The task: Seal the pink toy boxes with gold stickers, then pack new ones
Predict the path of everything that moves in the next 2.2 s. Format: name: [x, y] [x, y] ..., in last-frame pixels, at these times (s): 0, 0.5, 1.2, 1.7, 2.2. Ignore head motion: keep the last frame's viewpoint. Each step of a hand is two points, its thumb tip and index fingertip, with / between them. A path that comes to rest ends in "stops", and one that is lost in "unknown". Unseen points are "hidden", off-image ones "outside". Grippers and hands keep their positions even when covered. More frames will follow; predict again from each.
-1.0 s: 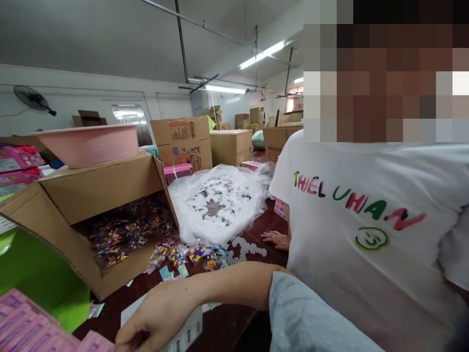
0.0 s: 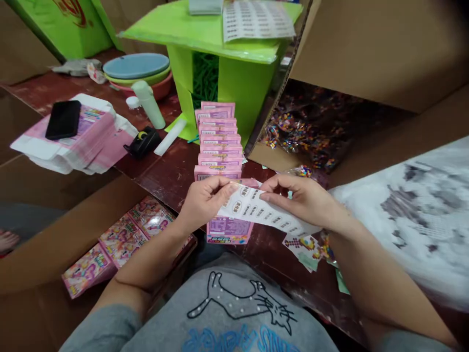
white sheet of gold stickers: [264, 211] [236, 184] [230, 159] [233, 141] [227, 138]
left hand: [237, 187]/[237, 191] [204, 160]/[205, 169] [201, 130]/[202, 141] [201, 120]/[198, 134] [196, 118]/[196, 131]
right hand: [260, 197]/[260, 197] [237, 132]/[241, 139] [219, 122]/[219, 121] [211, 111]/[215, 114] [214, 111]/[212, 116]

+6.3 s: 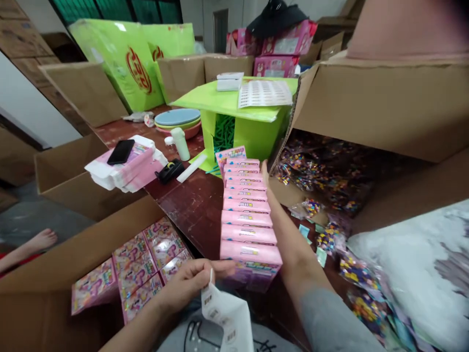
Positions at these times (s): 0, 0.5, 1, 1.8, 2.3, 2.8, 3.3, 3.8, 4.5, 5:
white sheet of gold stickers: [229, 318] [241, 325] [251, 334] [262, 316] [302, 346] [269, 331] [258, 327] [255, 327] [229, 328] [230, 290]
row of pink toy boxes: [247, 215] [249, 217] [248, 212] [247, 200] stops
left hand: [212, 269]/[212, 285] [223, 286]/[222, 307] [232, 273]/[228, 289] [224, 269]/[224, 271] unknown

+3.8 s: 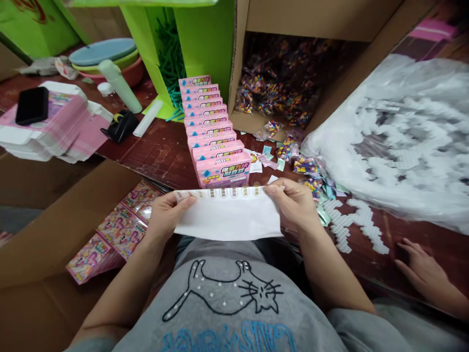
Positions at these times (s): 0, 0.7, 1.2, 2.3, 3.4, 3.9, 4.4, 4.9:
white sheet of gold stickers: [229, 213] [209, 223] [205, 200] [197, 199] [196, 175] [199, 166] [201, 155] [202, 151]
left hand: [197, 197]/[194, 194] [180, 204]/[175, 209] [175, 183]/[171, 186] [166, 182]/[163, 186] [167, 157]/[165, 163] [170, 147]/[169, 153] [175, 136]/[176, 144] [174, 134]/[173, 143]
right hand: [267, 185]/[264, 193] [230, 169]/[228, 169] [233, 160]/[227, 158] [219, 151]/[221, 152] [211, 137]/[211, 138] [207, 129]/[210, 129] [205, 126]/[202, 127] [206, 119]/[202, 114]

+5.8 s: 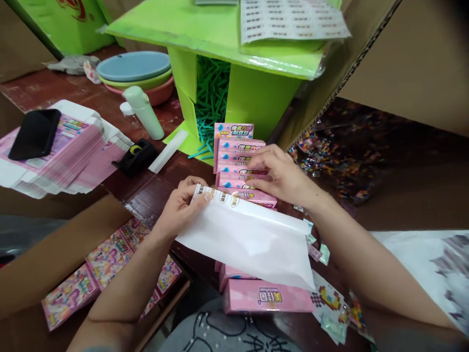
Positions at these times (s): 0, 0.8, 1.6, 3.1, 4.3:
white sheet of gold stickers: [248, 238] [248, 223] [248, 209] [251, 199] [253, 206]
left hand: [211, 195]/[210, 203] [214, 184]/[213, 195] [212, 171]/[211, 184] [216, 159]/[206, 174] [221, 165]/[209, 181]
right hand: [246, 181]/[246, 174] [246, 167]/[246, 163] [243, 155]/[244, 156] [244, 135]/[242, 138] [213, 155]/[219, 159]

